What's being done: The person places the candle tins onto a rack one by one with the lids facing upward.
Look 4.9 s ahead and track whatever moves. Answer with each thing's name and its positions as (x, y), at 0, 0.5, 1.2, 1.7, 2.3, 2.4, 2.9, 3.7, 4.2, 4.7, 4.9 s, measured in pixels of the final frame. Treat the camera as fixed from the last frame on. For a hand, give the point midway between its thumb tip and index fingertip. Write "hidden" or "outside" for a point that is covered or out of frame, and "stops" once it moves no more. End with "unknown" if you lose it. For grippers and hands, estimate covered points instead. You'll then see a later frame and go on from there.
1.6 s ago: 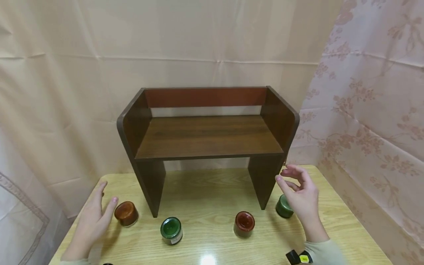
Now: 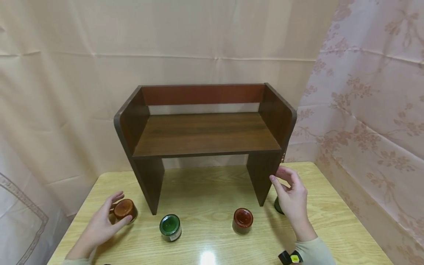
amber candle jar with silver lid: (126, 211) (126, 211) (125, 211) (125, 211) (124, 204) (123, 203) (122, 199) (126, 196) (135, 198) (146, 199) (149, 195)
left hand: (129, 204) (132, 207) (131, 212) (132, 212) (129, 204) (129, 202) (128, 197) (132, 194) (144, 201) (152, 200) (153, 197)

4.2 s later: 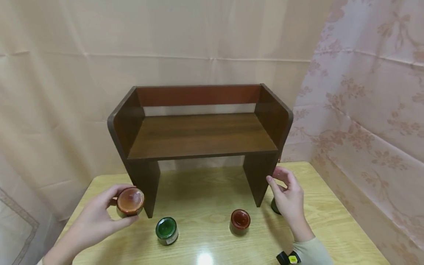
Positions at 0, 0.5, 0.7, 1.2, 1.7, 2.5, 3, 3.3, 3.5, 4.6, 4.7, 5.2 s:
amber candle jar with silver lid: (131, 202) (142, 202) (144, 198) (144, 191) (149, 188) (152, 179) (153, 158) (157, 144) (159, 139) (160, 128) stops
left hand: (139, 205) (148, 204) (149, 200) (150, 192) (152, 189) (155, 179) (160, 157) (164, 142) (167, 136) (167, 123) (166, 123) (164, 123)

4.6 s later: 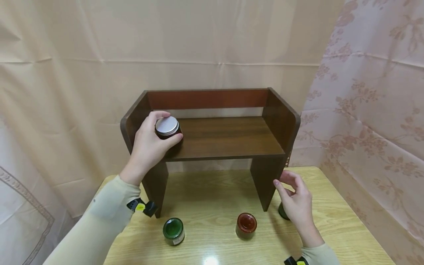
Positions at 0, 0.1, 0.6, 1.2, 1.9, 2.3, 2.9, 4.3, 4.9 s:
left hand: (176, 126) (175, 125) (172, 126) (170, 125) (171, 124) (167, 130) (157, 156) (168, 207) (171, 214)

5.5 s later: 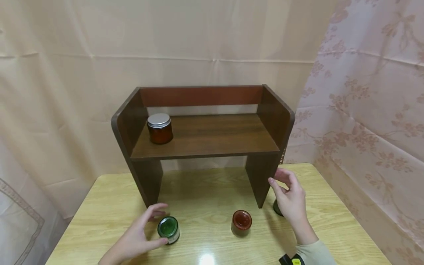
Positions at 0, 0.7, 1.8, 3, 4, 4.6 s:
green candle jar with black lid: (169, 230) (169, 230) (169, 230) (169, 230) (168, 222) (169, 217)
left hand: (170, 222) (174, 227) (174, 228) (175, 230) (176, 223) (177, 219)

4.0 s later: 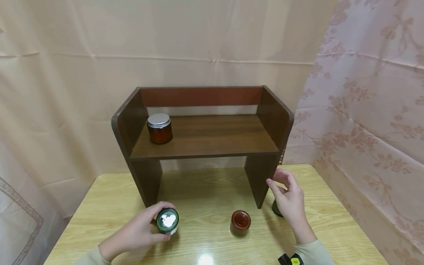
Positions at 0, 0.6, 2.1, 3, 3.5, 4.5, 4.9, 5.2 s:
green candle jar with black lid: (168, 222) (168, 216) (170, 198) (171, 192) (170, 190) (175, 187) (175, 182) (174, 180)
left hand: (175, 223) (176, 219) (175, 200) (177, 194) (178, 190) (180, 187) (179, 182) (175, 178)

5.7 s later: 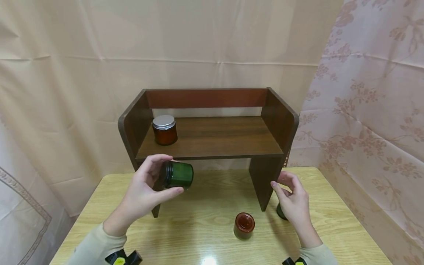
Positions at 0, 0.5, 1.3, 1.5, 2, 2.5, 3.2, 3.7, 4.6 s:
green candle jar with black lid: (177, 175) (175, 171) (175, 164) (174, 160) (175, 149) (181, 139) (194, 136) (195, 133) (196, 130)
left hand: (176, 174) (174, 169) (175, 160) (175, 157) (178, 146) (186, 136) (199, 132) (201, 129) (200, 124)

